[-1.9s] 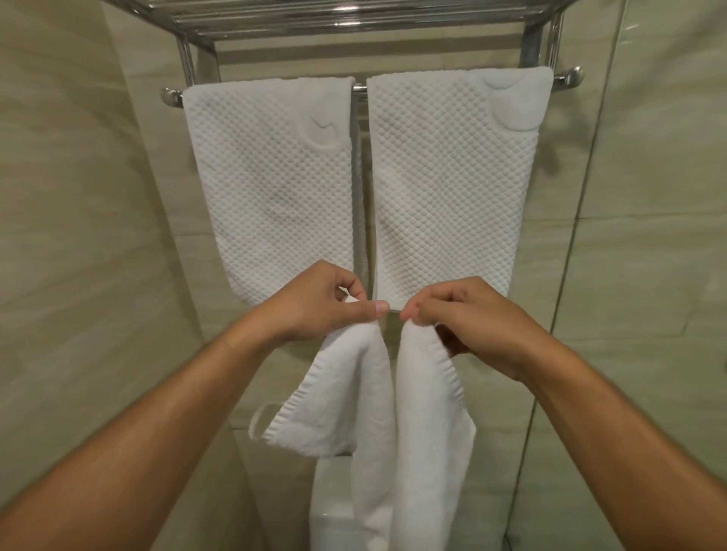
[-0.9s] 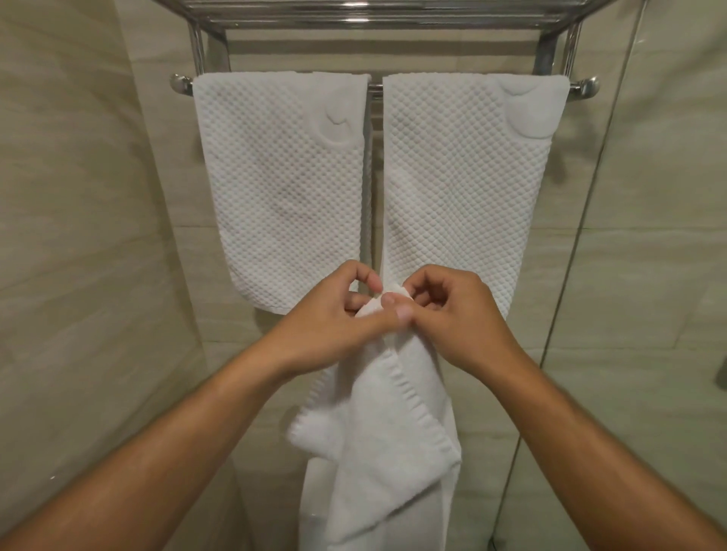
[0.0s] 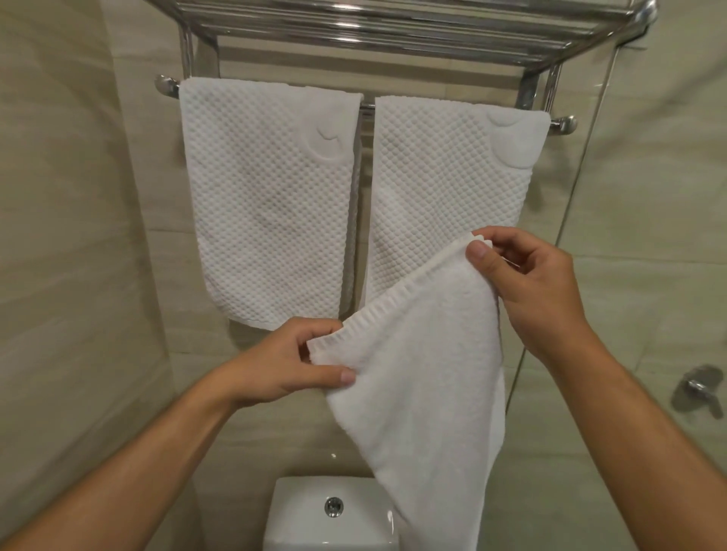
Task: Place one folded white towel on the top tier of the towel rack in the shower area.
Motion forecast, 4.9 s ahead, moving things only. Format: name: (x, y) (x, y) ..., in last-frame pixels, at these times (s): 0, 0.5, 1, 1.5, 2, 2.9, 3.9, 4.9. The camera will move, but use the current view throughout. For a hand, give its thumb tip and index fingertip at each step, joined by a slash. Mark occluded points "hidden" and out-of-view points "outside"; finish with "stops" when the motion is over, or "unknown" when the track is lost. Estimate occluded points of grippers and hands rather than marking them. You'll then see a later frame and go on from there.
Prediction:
white hand towel with red embroidery: (429, 386) (458, 388) (431, 386) (376, 351) (412, 402) (352, 444) (392, 375) (396, 363)
left hand: (353, 374)/(357, 356) (390, 389)/(389, 388) (360, 367)/(362, 357) (327, 259)/(312, 235) (326, 289)/(339, 291) (418, 258)/(425, 254) (265, 354)/(275, 352) (296, 253)/(287, 278)
right hand: (471, 246)/(470, 238) (479, 243)/(478, 235) (476, 262)/(481, 250) (481, 247)/(491, 235) (496, 244)/(493, 245) (374, 300)/(384, 229) (491, 237)/(500, 267) (536, 288)/(533, 312)

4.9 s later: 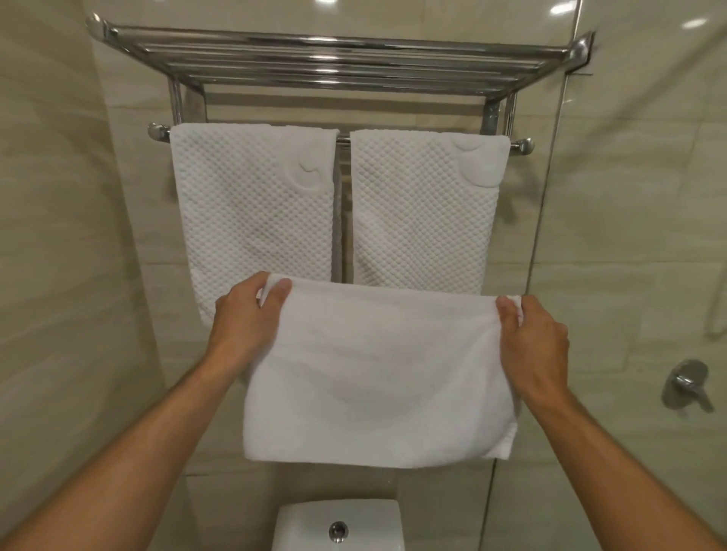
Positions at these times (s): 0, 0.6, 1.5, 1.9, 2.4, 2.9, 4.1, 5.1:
white hand towel with red embroidery: (383, 375) (374, 411) (400, 407) (384, 335) (347, 233) (389, 100) (440, 36) (449, 29)
left hand: (283, 277)/(276, 302) (379, 287)/(375, 306) (385, 371)/(383, 342) (318, 289)/(310, 281) (276, 183)/(276, 177) (317, 40)/(316, 35) (424, 4)/(416, 25) (355, 121)/(356, 102)
right hand: (508, 295)/(508, 318) (396, 294)/(408, 302) (395, 302)/(407, 294) (432, 268)/(443, 259) (414, 200)/(423, 186) (473, 41)/(481, 26) (463, 4)/(468, 40) (393, 124)/(394, 111)

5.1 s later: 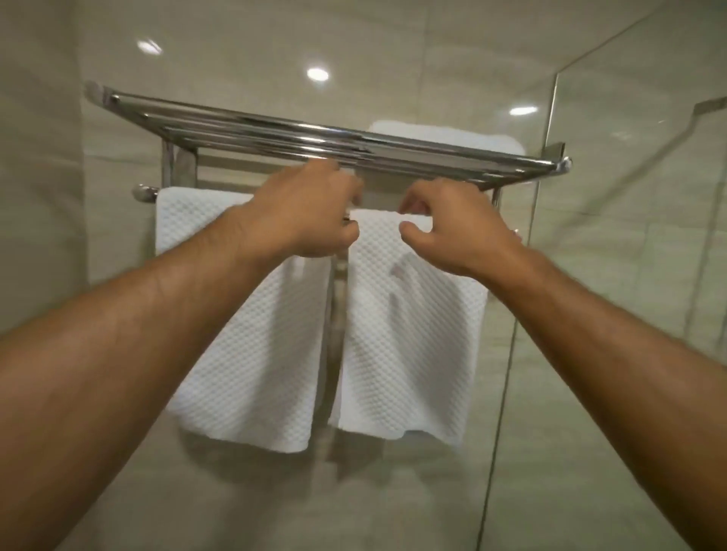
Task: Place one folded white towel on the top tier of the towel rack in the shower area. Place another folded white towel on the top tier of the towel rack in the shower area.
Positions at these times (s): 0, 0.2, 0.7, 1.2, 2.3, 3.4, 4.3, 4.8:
left hand: (362, 216)/(363, 195) (264, 299)/(262, 285) unknown
right hand: (399, 221)/(399, 207) (320, 283)/(321, 270) unknown

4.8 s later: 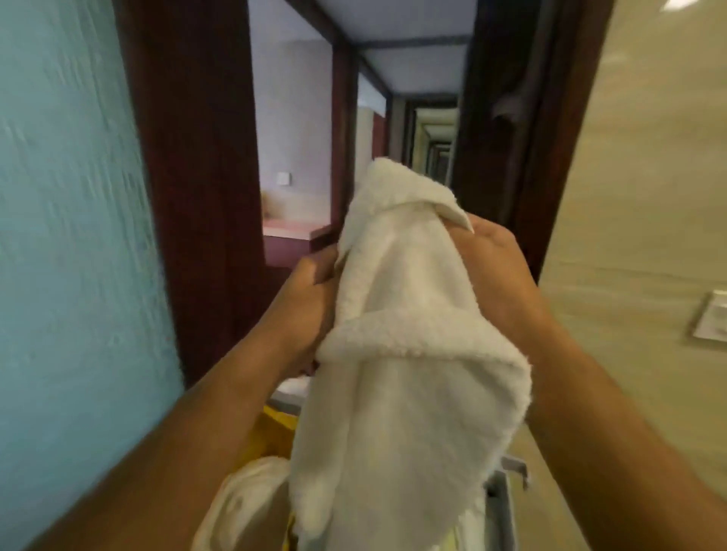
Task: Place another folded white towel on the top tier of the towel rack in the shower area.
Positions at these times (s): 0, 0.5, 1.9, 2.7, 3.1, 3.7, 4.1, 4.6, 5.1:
white hand towel: (403, 364) outside hidden hidden hidden hidden hidden hidden hidden
left hand: (379, 261)/(383, 253) outside outside unknown
right hand: (418, 233)/(414, 255) outside unknown

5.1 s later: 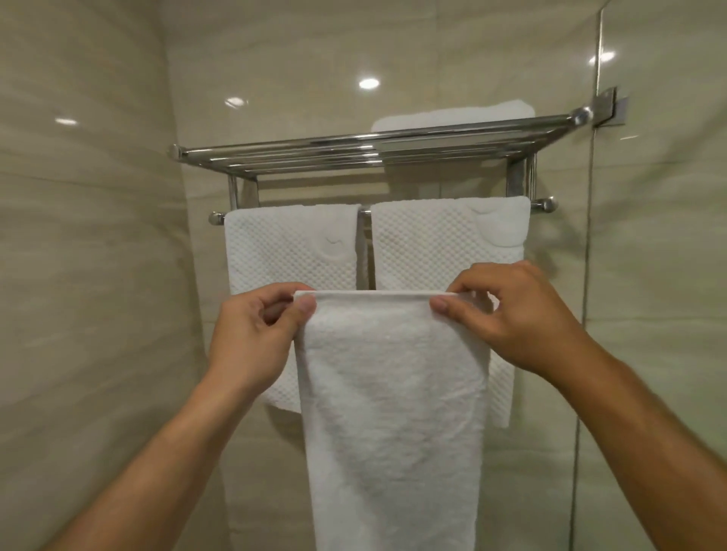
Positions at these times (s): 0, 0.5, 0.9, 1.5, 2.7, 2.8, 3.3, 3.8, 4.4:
white hand towel: (392, 420) (297, 449) (253, 450) (304, 428) (352, 452) (360, 444) (416, 429) (428, 459) (404, 454)
left hand: (309, 299)/(314, 293) (294, 311)/(296, 303) (228, 379)/(228, 413) (266, 437)/(278, 445) (333, 378)/(351, 392) (332, 379)/(354, 403) (342, 424)/(332, 430) (398, 357)/(401, 355) (330, 386)/(307, 414)
right hand: (432, 298)/(445, 310) (266, 335)/(316, 338) (203, 300)/(239, 314) (309, 218)/(326, 235) (342, 352)/(350, 373) (361, 334)/(366, 356) (478, 269)/(462, 293) (419, 361)/(414, 375) (436, 345)/(447, 371)

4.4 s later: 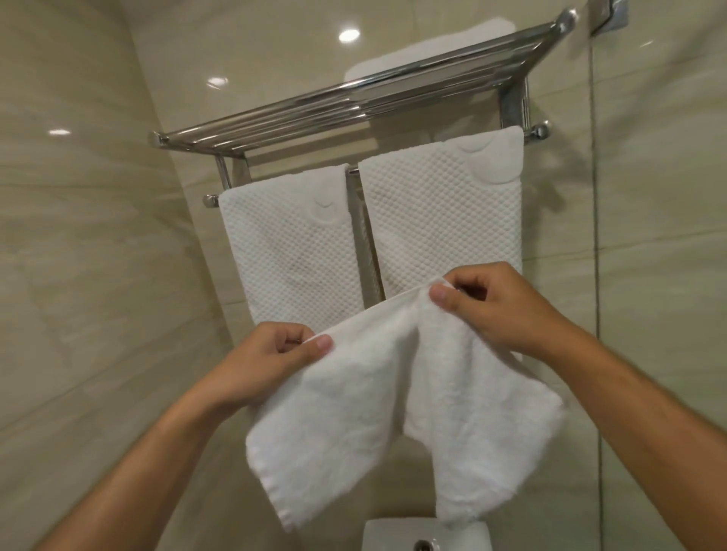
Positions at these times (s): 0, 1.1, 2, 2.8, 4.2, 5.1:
white hand towel: (409, 392) (426, 403) (386, 470) (281, 423) (317, 407) (313, 377)
left hand: (331, 339)/(315, 369) (317, 333)/(300, 341) (333, 345)/(341, 340) (283, 299)/(273, 295) (311, 292)/(318, 279) (226, 376)/(243, 387)
right hand: (431, 288)/(445, 312) (476, 308)/(482, 326) (330, 342)/(353, 356) (274, 284)/(303, 303) (292, 317)/(312, 260) (368, 245)/(380, 253)

